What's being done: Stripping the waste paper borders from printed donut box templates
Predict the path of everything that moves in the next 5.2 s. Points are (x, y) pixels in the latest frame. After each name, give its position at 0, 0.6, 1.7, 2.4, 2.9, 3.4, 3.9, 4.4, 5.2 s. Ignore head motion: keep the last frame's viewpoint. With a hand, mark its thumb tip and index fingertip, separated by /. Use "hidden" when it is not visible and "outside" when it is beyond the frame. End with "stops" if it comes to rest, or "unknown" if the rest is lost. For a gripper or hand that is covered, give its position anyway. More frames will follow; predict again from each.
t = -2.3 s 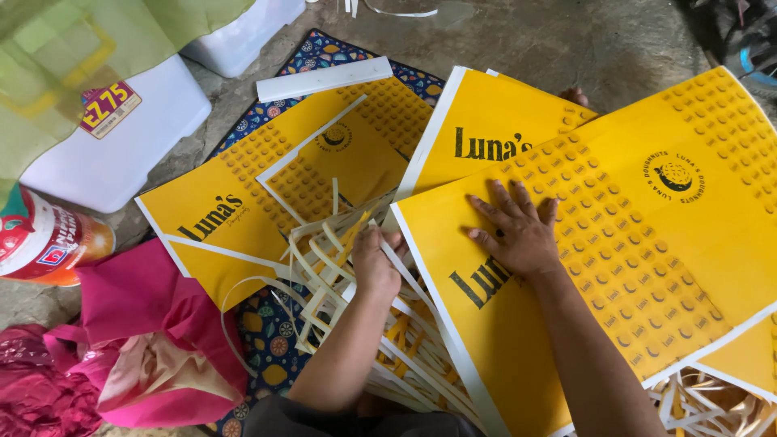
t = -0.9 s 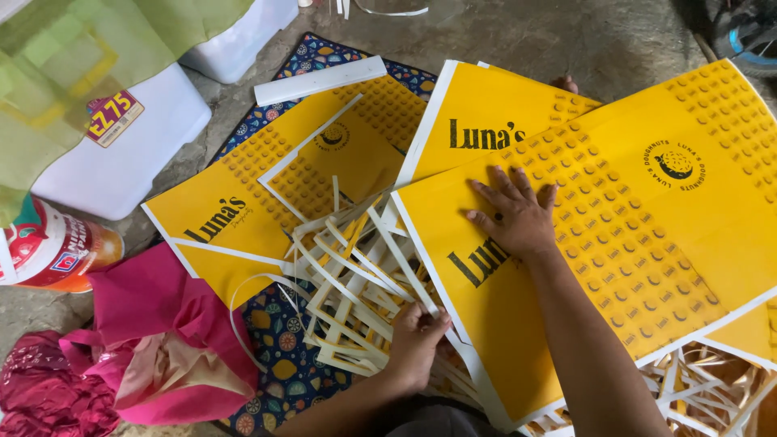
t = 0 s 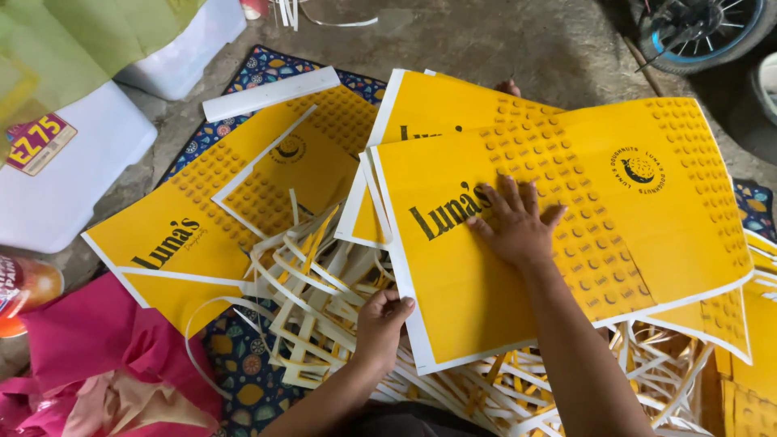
yellow donut box template: (559, 221) (566, 225) (570, 229) (573, 227) (573, 232) (571, 235) (565, 231) (567, 238) (571, 237)
white paper border strip: (401, 273) (404, 278) (389, 271) (390, 280) (367, 277) (482, 325) (494, 329) (524, 335) (556, 334)
left hand: (411, 300)/(408, 301) (412, 301)/(408, 296) (416, 333)/(412, 332) (419, 349)/(410, 334) (389, 341)/(372, 316) (483, 251)/(478, 218) (565, 211)/(552, 176) (574, 217)/(554, 175) (578, 218)/(558, 175)
right hand: (470, 217)/(483, 186) (469, 216)/(483, 187) (472, 209)/(488, 182) (477, 204)/(494, 180) (531, 253)/(536, 217) (508, 338)/(482, 329) (497, 315)/(488, 330) (532, 329)/(516, 344) (567, 333)/(554, 337)

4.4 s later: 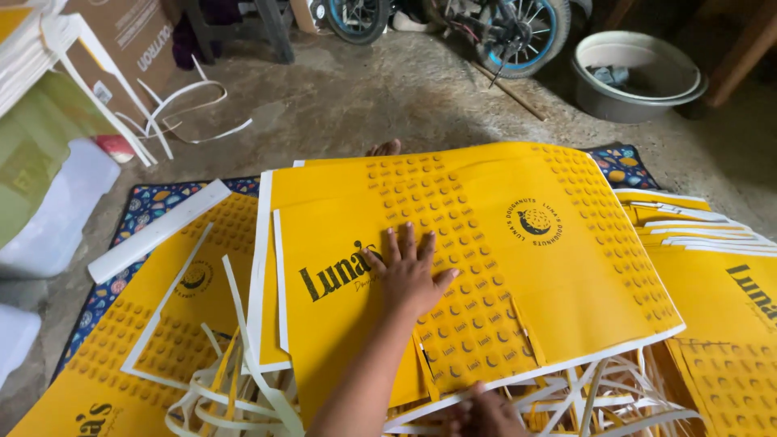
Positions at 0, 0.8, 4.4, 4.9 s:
yellow donut box template: (467, 282) (469, 280) (407, 286) (408, 268)
white paper border strip: (474, 391) (499, 379) (587, 396) (563, 372)
left hand: (457, 267)/(429, 230) (461, 266)/(433, 228) (597, 290)/(572, 240) (579, 296)/(570, 247)
right hand: (479, 380)/(470, 404) (507, 374)/(499, 382) outside (554, 403)/(549, 421)

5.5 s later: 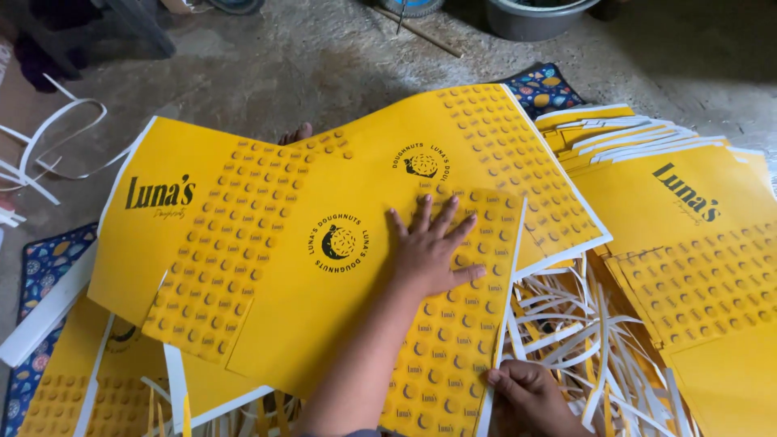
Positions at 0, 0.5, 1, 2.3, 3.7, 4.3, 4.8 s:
yellow donut box template: (303, 273) (302, 272) (301, 276) (303, 267) (300, 266) (295, 277) (294, 288)
white paper border strip: (504, 322) (501, 330) (501, 334) (494, 330) (518, 332) (526, 356) hidden
left hand: (486, 267)/(475, 212) (486, 269)/(476, 214) (486, 270)/(475, 215) (479, 289)/(474, 231) (473, 338)/(481, 275) (472, 342)/(479, 276) (473, 346)/(466, 267)
right hand: (490, 375)/(497, 394) (488, 374)/(489, 398) (488, 374)/(492, 399) (492, 329)/(479, 339) (533, 291)/(527, 302) (542, 313)/(531, 313) (526, 301)/(527, 282)

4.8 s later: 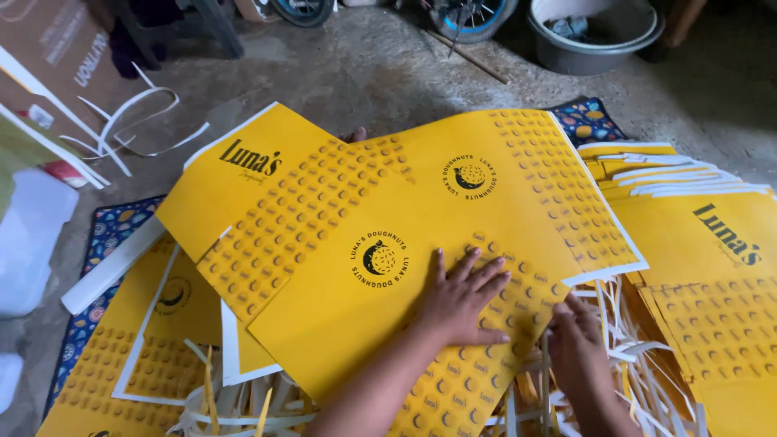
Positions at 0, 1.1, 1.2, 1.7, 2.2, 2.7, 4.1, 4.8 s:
yellow donut box template: (346, 269) outside outside outside outside outside (589, 259) (589, 259)
yellow donut box template: (455, 188) (455, 188) (455, 188) (455, 188) (455, 188) (455, 188) (389, 234) (417, 228)
white paper border strip: hidden hidden hidden hidden hidden hidden (202, 288) (212, 304)
left hand: (511, 339)/(509, 269) outside/(729, 383) outside/(747, 394) outside/(737, 392) outside/(757, 396) outside/(741, 414) (335, 354)/(338, 323) (349, 436)/(379, 411)
right hand: (561, 309)/(562, 293) outside outside outside outside outside (505, 305)/(478, 289) (552, 270)/(523, 265)

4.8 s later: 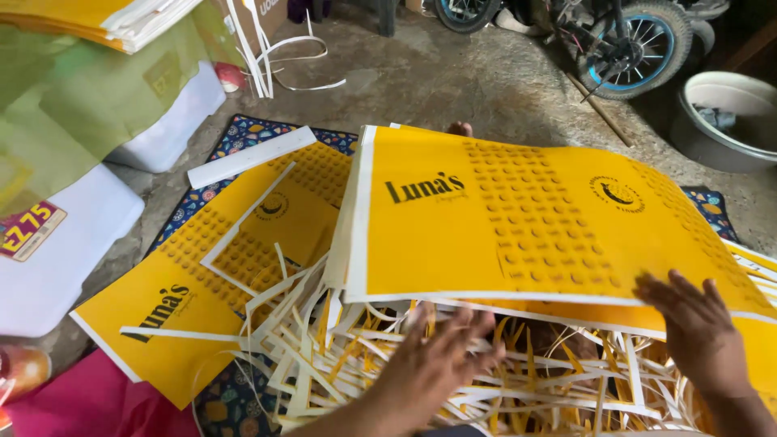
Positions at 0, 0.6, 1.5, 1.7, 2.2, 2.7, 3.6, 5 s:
yellow donut box template: (552, 225) (553, 238) (526, 255) (525, 254) (532, 260) (531, 258) (541, 262) (545, 270)
white paper border strip: (361, 216) (387, 217) (385, 300) (386, 302) (397, 303) (401, 308) (394, 306) (374, 290)
left hand: (440, 364)/(504, 343) (416, 304)/(413, 258) (339, 196)/(334, 189) (340, 194)/(334, 183) (364, 203)/(363, 202) (362, 210)/(363, 211) (368, 210)/(351, 205) (374, 283)/(355, 265)
right hand: (665, 306)/(643, 290) (561, 257)/(555, 230) (480, 282)/(492, 241) (481, 280)/(493, 240) (474, 264)/(486, 237) (395, 247)/(401, 214) (396, 240)/(406, 210) (429, 258)/(441, 226)

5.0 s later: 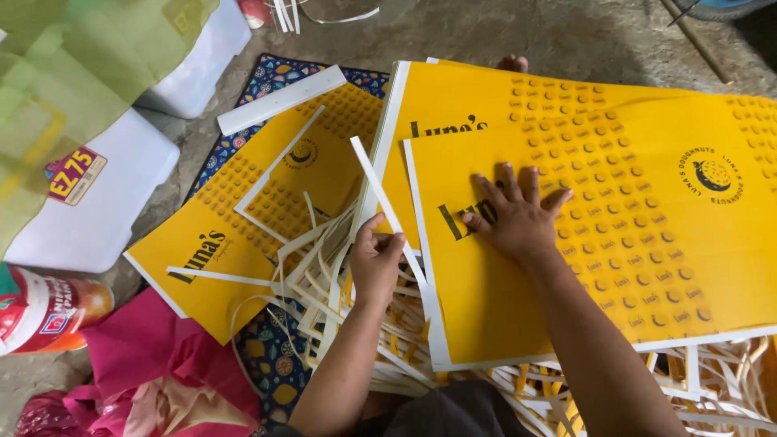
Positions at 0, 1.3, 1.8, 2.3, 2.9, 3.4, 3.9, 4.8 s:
yellow donut box template: (601, 231) (605, 234) (604, 223) (613, 220) (594, 219) (601, 212) (597, 232) (580, 226)
white paper border strip: (403, 243) (417, 264) (412, 266) (401, 275) (553, 325) (555, 336) (570, 346) (589, 359)
left hand: (401, 238)/(381, 218) (451, 358)/(441, 333) (441, 334)/(437, 316) (440, 348)/(433, 330) (546, 212)/(541, 171) (551, 204)/(538, 168) (546, 214)/(530, 172) (612, 205)/(596, 158)
right hand: (463, 213)/(479, 176) (503, 266)/(518, 220) (493, 242)/(509, 202) (492, 239)/(508, 200) (556, 331)/(529, 333) (559, 327)/(542, 336) (573, 340)/(549, 337) (594, 352)/(581, 371)

